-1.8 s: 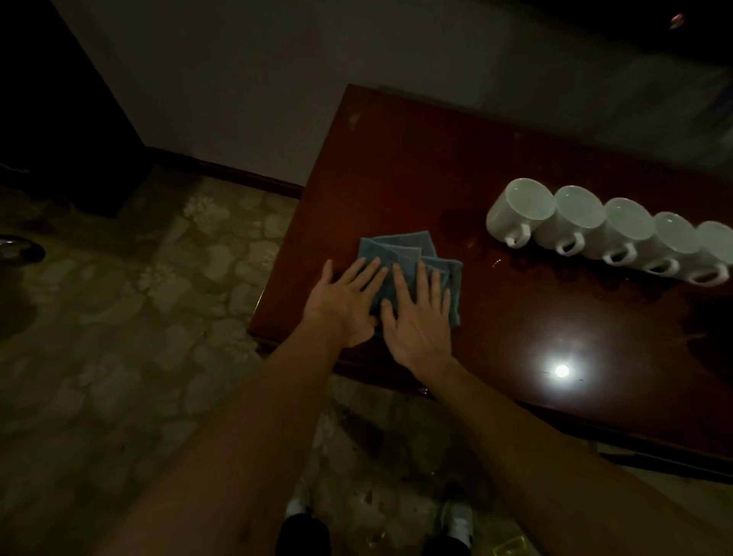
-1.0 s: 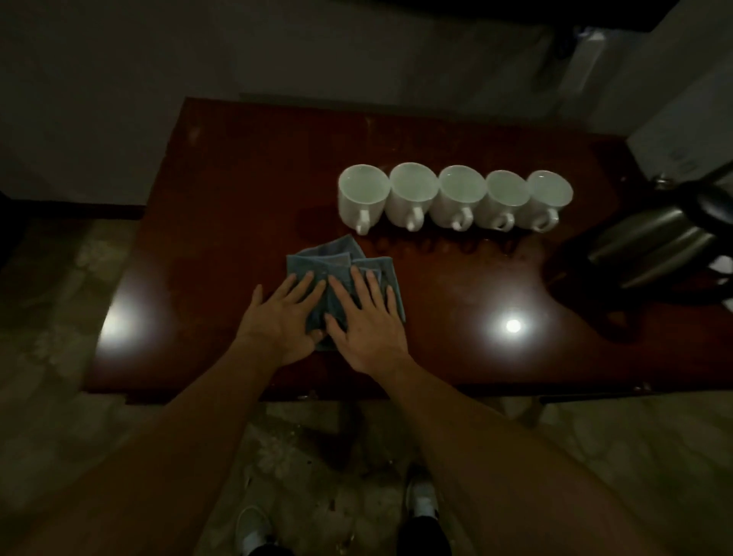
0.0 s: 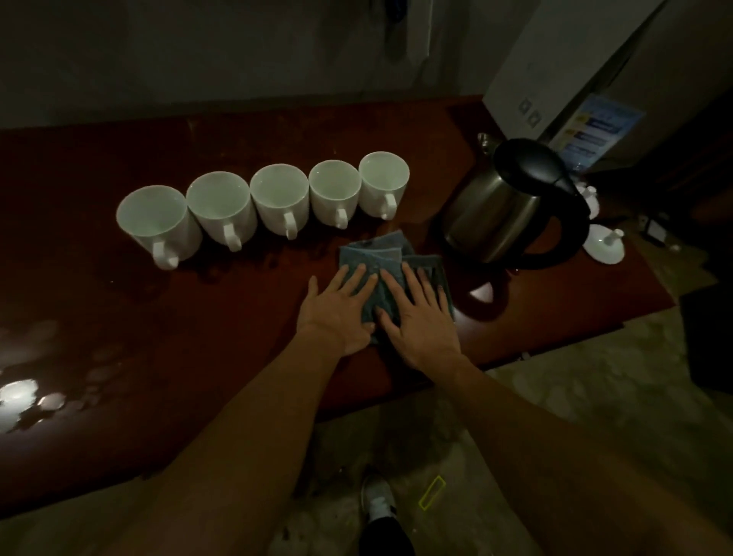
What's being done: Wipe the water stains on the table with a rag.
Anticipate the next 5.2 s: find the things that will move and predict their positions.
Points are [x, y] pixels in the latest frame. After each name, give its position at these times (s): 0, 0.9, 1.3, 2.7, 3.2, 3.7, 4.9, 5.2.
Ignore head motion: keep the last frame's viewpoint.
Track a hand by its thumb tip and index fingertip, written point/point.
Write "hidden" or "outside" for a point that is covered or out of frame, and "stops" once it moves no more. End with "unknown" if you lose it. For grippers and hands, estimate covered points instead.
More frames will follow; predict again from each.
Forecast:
blue folded rag: [392, 281] [429, 269] [330, 286] [6, 279] outside outside [268, 134] [251, 134]
left hand: [377, 316]/[375, 267] [409, 300]/[407, 255] [316, 332]/[307, 281] outside outside outside [267, 165]/[259, 131] [243, 166]/[236, 131]
right hand: [382, 307]/[389, 267] [414, 289]/[422, 254] [319, 317]/[323, 275] outside/[11, 251] outside outside [269, 155]/[271, 122] [258, 166]/[249, 126]

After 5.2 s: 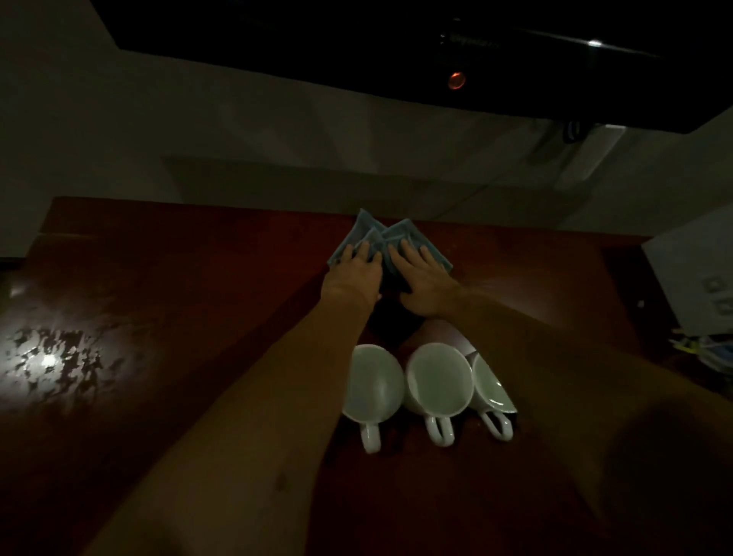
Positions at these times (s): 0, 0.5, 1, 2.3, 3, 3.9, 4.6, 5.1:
blue folded rag: [389, 254] [295, 268] [443, 262] [403, 266] [398, 276] [351, 290] [390, 284] [541, 284]
left hand: [372, 291]/[371, 245] [282, 304]/[274, 246] [433, 291]/[434, 240] [319, 306]/[304, 229] [250, 333]/[277, 235] [242, 335]/[283, 240] [269, 317]/[291, 250] [382, 309]/[406, 229]
right hand: [389, 294]/[386, 242] [297, 308]/[297, 241] [446, 299]/[452, 240] [396, 299]/[404, 234] [424, 315]/[416, 245] [371, 337]/[335, 270] [418, 323]/[391, 254] [555, 320]/[550, 254]

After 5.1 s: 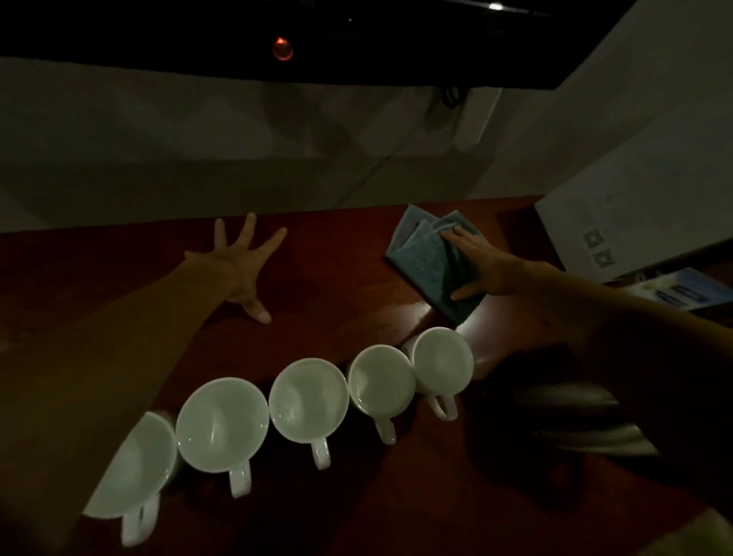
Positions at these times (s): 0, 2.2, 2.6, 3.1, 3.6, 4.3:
blue folded rag: [436, 261] outside outside outside outside [599, 551]
left hand: [261, 322]/[280, 226] outside outside outside/[259, 546] outside/[419, 478] outside/[552, 478]
right hand: [452, 297]/[443, 229] outside outside outside outside/[435, 494] outside/[571, 486]

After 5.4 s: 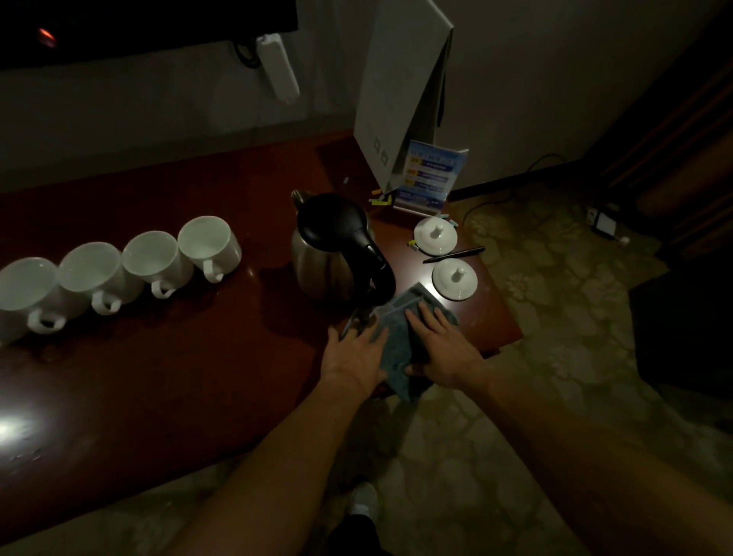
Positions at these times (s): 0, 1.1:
steel electric kettle with black handle: [334, 250] [293, 273]
left hand: [387, 365]/[385, 320] [256, 345]/[248, 307]
right hand: [401, 369]/[409, 302] [341, 298]/[323, 248]

